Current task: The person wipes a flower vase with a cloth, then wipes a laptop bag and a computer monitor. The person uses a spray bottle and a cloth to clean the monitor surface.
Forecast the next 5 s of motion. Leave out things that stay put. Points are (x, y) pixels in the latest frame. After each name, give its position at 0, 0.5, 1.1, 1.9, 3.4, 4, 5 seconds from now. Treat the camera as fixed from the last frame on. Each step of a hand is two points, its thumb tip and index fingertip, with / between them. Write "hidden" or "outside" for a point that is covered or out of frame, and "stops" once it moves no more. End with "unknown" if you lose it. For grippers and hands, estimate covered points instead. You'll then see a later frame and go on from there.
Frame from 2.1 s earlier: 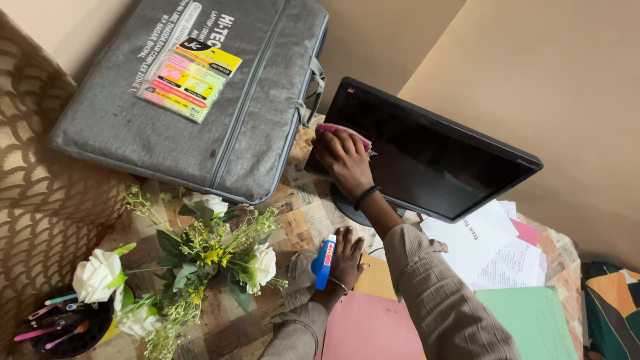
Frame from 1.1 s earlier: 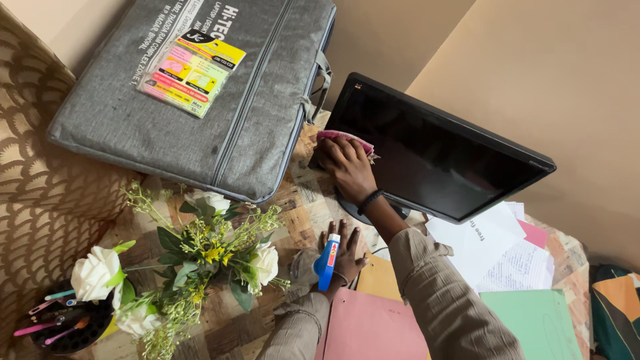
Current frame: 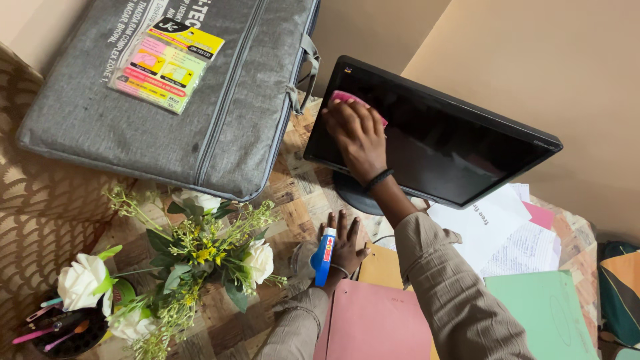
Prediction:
pink checked cloth: (356, 104) (366, 119) (377, 142) (394, 148) (345, 125) (340, 147) (338, 148)
right hand: (339, 132)/(326, 110) (353, 149)/(336, 130) (364, 168)/(348, 150) (383, 171)/(370, 152) (347, 154)/(334, 130) (331, 171)/(315, 149) (325, 171)/(312, 153)

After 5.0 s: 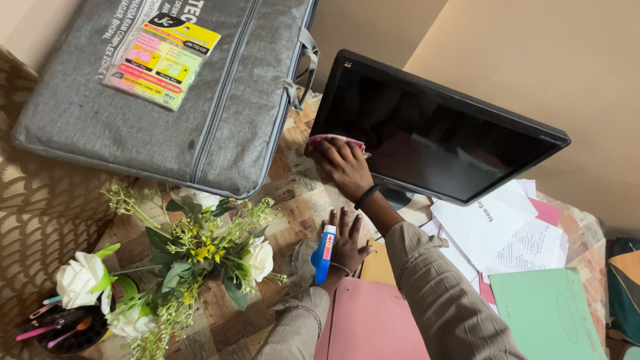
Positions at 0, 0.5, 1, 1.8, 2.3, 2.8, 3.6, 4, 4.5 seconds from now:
pink checked cloth: (337, 143) (347, 156) (363, 162) (398, 161) (397, 172) (417, 165) (430, 166) (430, 169) (445, 166)
right hand: (325, 167)/(311, 149) (338, 180)/(320, 164) (352, 184)/(340, 169) (392, 182)/(381, 167) (392, 193)/(381, 178) (408, 185)/(398, 169) (418, 186)/(410, 168) (421, 188)/(412, 173) (427, 187)/(423, 169)

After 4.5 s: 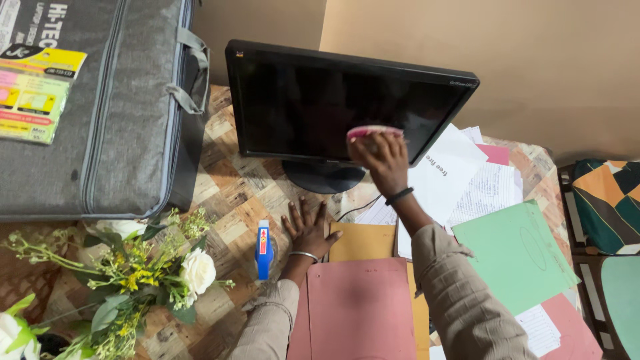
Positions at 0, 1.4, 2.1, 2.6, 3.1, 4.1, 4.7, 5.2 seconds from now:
pink checked cloth: (375, 133) (398, 149) (395, 156) (353, 156) (376, 160) (328, 180) (306, 227) (258, 294)
left hand: (341, 234)/(322, 202) (342, 234)/(323, 203) (342, 234)/(323, 202) (342, 234)/(323, 202) (341, 234)/(324, 201) (339, 232)/(324, 200) (330, 286)/(310, 253) (269, 345)/(254, 323)
right hand: (366, 157)/(354, 141) (399, 167)/(396, 153) (395, 174)/(394, 158) (356, 177)/(348, 162) (374, 180)/(372, 163) (335, 197)/(325, 183) (313, 252)/(301, 232) (265, 321)/(249, 304)

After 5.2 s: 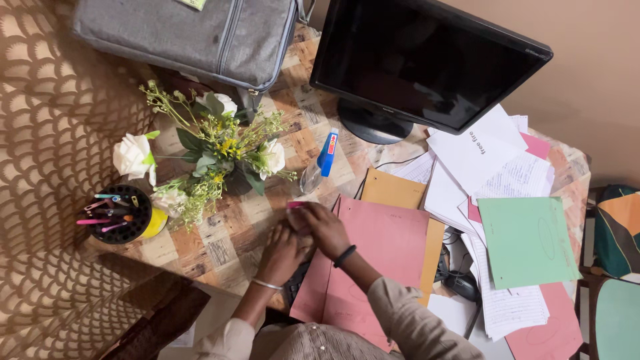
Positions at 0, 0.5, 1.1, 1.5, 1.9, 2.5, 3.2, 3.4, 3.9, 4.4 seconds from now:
pink checked cloth: (298, 213) (285, 209) (289, 219) stops
left hand: (306, 249)/(296, 229) (275, 242)/(263, 217) (324, 259)/(321, 231) (350, 261)/(351, 229) (375, 256)/(378, 221) (413, 270)/(412, 233) (433, 295)/(433, 258) (434, 297)/(437, 260) (444, 299)/(448, 263) (479, 306)/(481, 271)
right hand: (310, 225)/(301, 207) (275, 241)/(269, 212) (338, 271)/(341, 243) (354, 264)/(368, 236) (382, 251)/(402, 223) (416, 270)/(438, 241) (432, 296)/(454, 267) (435, 301)/(456, 274) (450, 302)/(471, 276) (482, 314)/(502, 287)

